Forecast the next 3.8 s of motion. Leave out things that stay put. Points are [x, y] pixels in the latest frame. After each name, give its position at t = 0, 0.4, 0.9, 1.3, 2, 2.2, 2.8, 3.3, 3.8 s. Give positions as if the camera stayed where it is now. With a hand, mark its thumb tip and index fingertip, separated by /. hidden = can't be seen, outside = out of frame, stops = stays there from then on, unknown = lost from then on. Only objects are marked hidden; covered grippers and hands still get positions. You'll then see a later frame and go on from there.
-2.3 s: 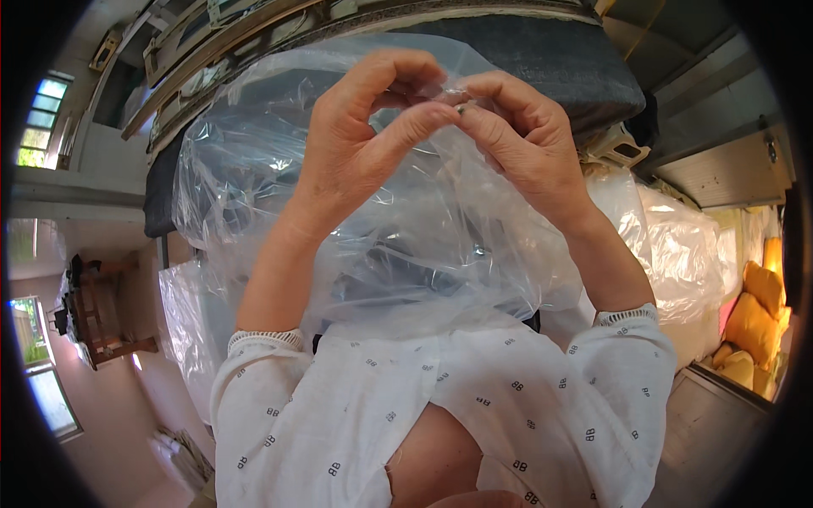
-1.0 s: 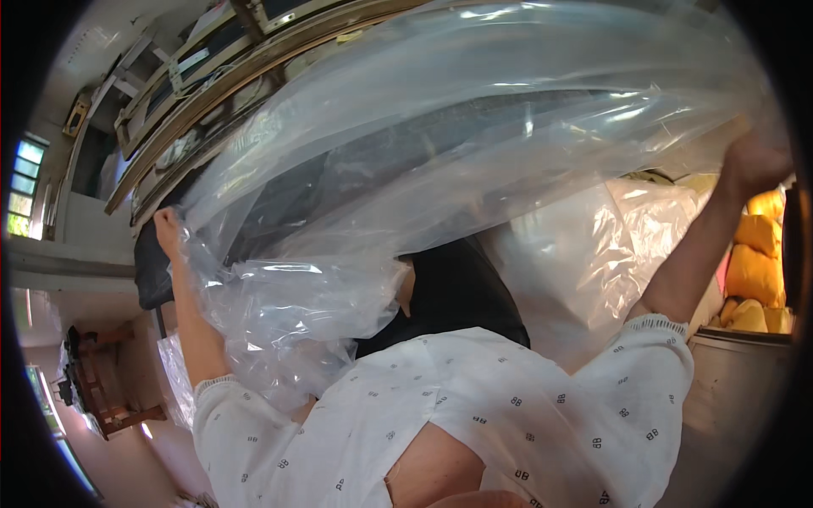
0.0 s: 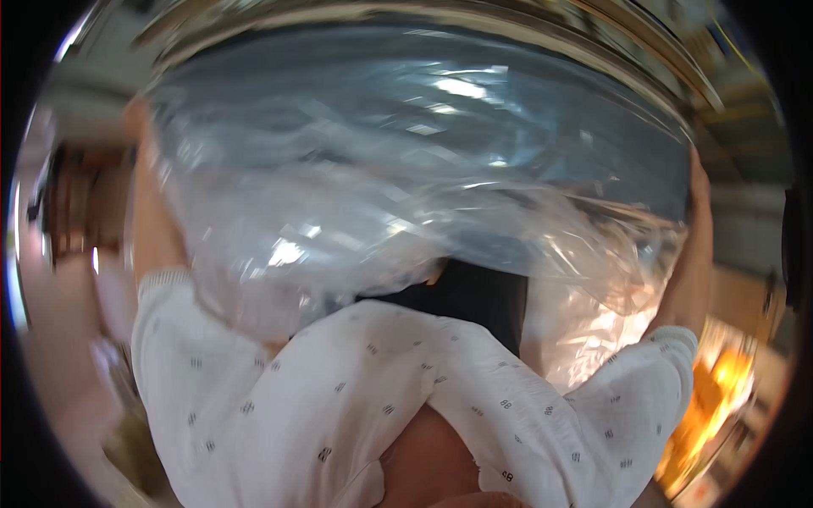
large clear plastic sheet: [394, 184] [394, 175] [407, 200] [432, 190] [444, 157] [449, 189] [452, 190] [449, 189] [367, 169]
left hand: [195, 78]/[197, 82] [190, 74]/[179, 76] [222, 52]/[223, 54] [212, 53]/[217, 55] [192, 73]/[197, 73] [161, 99]/[162, 101] [170, 99]/[167, 99] [126, 125]/[128, 120] [163, 85]/[165, 91]
right hand: [706, 173]/[705, 175] [469, 271]/[463, 257] [681, 348]/[675, 281] [507, 291]/[514, 267] [686, 219]/[720, 207] [637, 219]/[669, 196] [676, 153]/[679, 152] [646, 151]/[652, 148] [698, 98]/[699, 92]

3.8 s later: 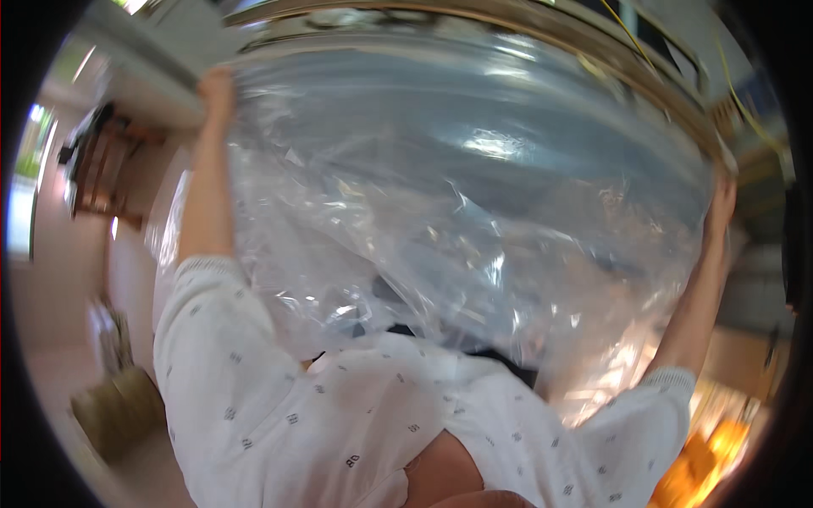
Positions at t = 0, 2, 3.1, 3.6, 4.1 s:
large clear plastic sheet: [432, 210] [488, 220] [540, 213] [476, 233] [474, 243]
left hand: [224, 70]/[223, 78] [191, 90]/[176, 96] [463, 113]/[461, 106] [258, 138]/[255, 135] [262, 235]/[266, 224]
right hand: [721, 176]/[722, 170] [655, 252]/[666, 226] [710, 228]/[718, 230] [618, 223]/[639, 194] [633, 158]/[636, 148]

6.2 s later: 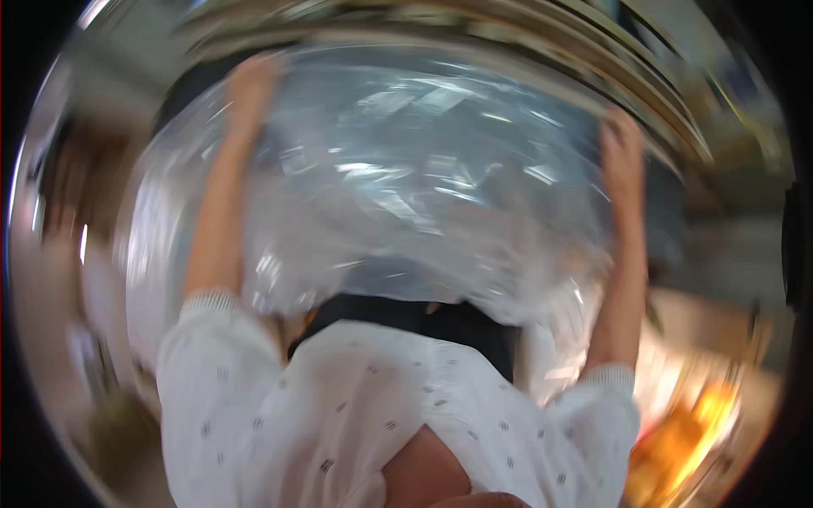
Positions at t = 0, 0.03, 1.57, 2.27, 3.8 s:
large clear plastic sheet: [406, 184] [386, 191] [451, 171] stops
clear plastic sheet: hidden hidden [170, 287] [147, 333] [625, 468]
long wooden heat sealer bar: [521, 23] [521, 23] outside outside outside
left hand: [277, 69]/[273, 68] [285, 67]/[280, 61] [149, 246]/[152, 241] [199, 372]/[186, 353] [687, 380]/[699, 378]
right hand: [609, 134]/[610, 118] [616, 146]/[616, 129] [660, 87]/[645, 66] [154, 211]/[156, 204] [660, 499]/[673, 482]

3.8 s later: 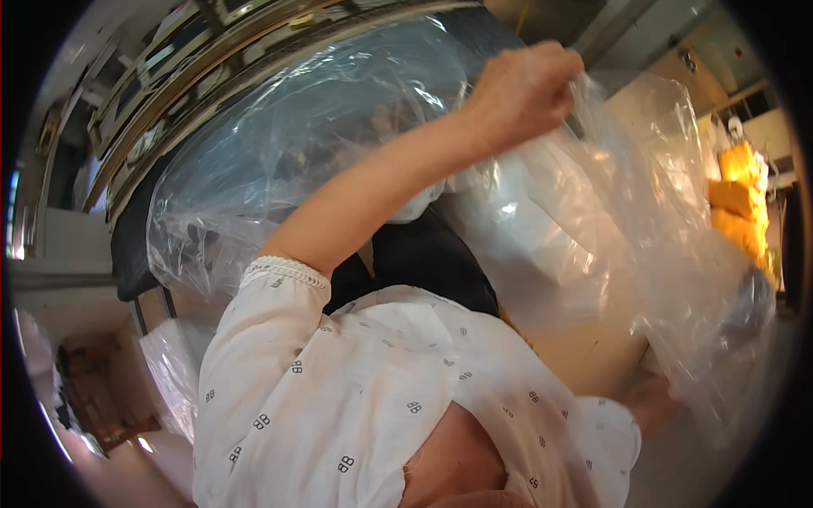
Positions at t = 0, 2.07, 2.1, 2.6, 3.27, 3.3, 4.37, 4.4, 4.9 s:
large clear plastic sheet: [305, 146] [305, 146] [305, 146] [319, 165] [349, 205] [348, 205] [398, 204] [399, 203] [389, 188]
clear plastic sheet: [661, 241] [576, 183] [577, 182] [567, 187] [514, 172] [515, 173] [516, 158] [516, 153] [505, 160]
left hand: [564, 90]/[571, 75] [476, 102]/[474, 101] [478, 99]/[474, 94] [206, 165]/[200, 162] [265, 128]/[272, 114] [285, 105]/[296, 87] [404, 61]/[408, 56] [410, 62]/[414, 54] [424, 50]/[430, 51]
right hand: [749, 248]/[747, 224] [587, 17]/[600, 3] [587, 17]/[600, 3] [449, 112]/[439, 119] [451, 222]/[439, 214] [453, 223]/[440, 216] [477, 70]/[499, 83] [473, 71]/[496, 84] [462, 97]/[486, 106]

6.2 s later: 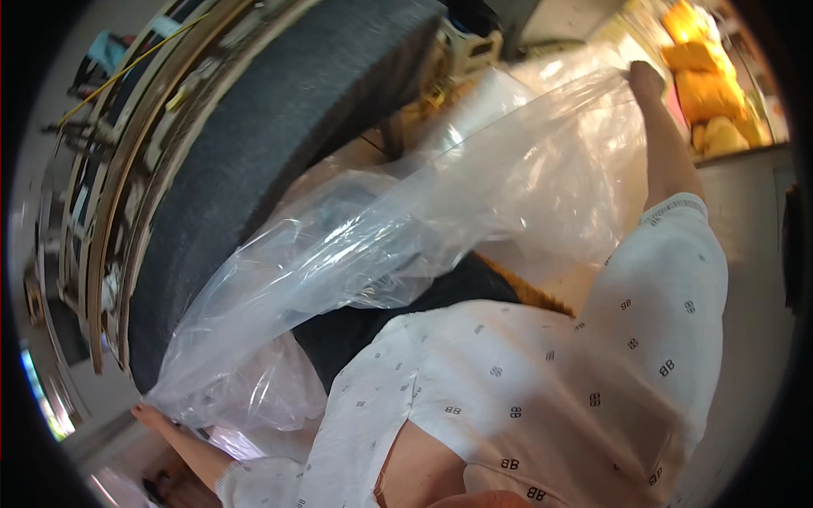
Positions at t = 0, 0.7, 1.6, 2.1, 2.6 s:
large clear plastic sheet: [356, 254] [319, 202] [264, 284] [267, 333] [297, 258]
clear plastic sheet: [521, 165] [447, 119] [380, 183] [331, 257] [415, 170]
left hand: [136, 403]/[135, 404] [145, 410]/[145, 414] [122, 369]/[125, 369] [124, 350]/[124, 349] [122, 360]/[126, 358]
right hand: [630, 74]/[634, 71] [413, 3]/outside [326, 264]/[321, 237] unknown

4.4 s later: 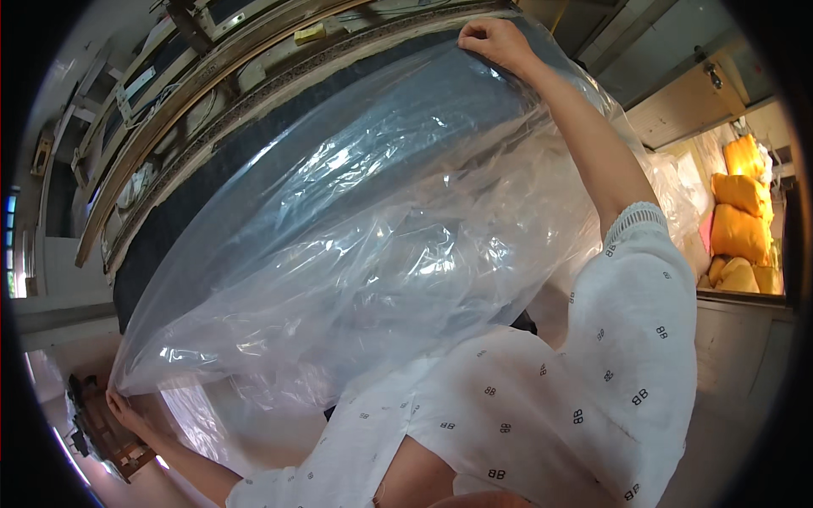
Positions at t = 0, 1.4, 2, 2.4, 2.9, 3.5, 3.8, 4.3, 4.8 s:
large clear plastic sheet: [356, 248] [330, 226] [330, 215] [331, 212] [376, 226] [406, 224] [335, 256] [401, 270] [423, 243]
clear plastic sheet: [457, 216] [364, 204] [370, 198] [377, 197] [463, 201] [508, 183] [477, 200] [554, 244] [612, 211]
long wooden heat sealer bar: [203, 76] [203, 76] [249, 72] [233, 53] stops
left hand: [112, 396]/[110, 390] [112, 249]/[113, 255] [101, 283]/[105, 275] [101, 260]/[106, 261] [159, 162]/[159, 157] [239, 192]/[248, 194] [119, 370]/[122, 363] [127, 253]/[126, 249] [115, 271]/[114, 276]
right hand: [464, 43]/[466, 39] outside outside [562, 3]/[550, 10] [551, 68]/[542, 81] [464, 71]/[451, 52] [451, 101]/[443, 88] [693, 302]/[700, 289] [742, 119]/[737, 112]

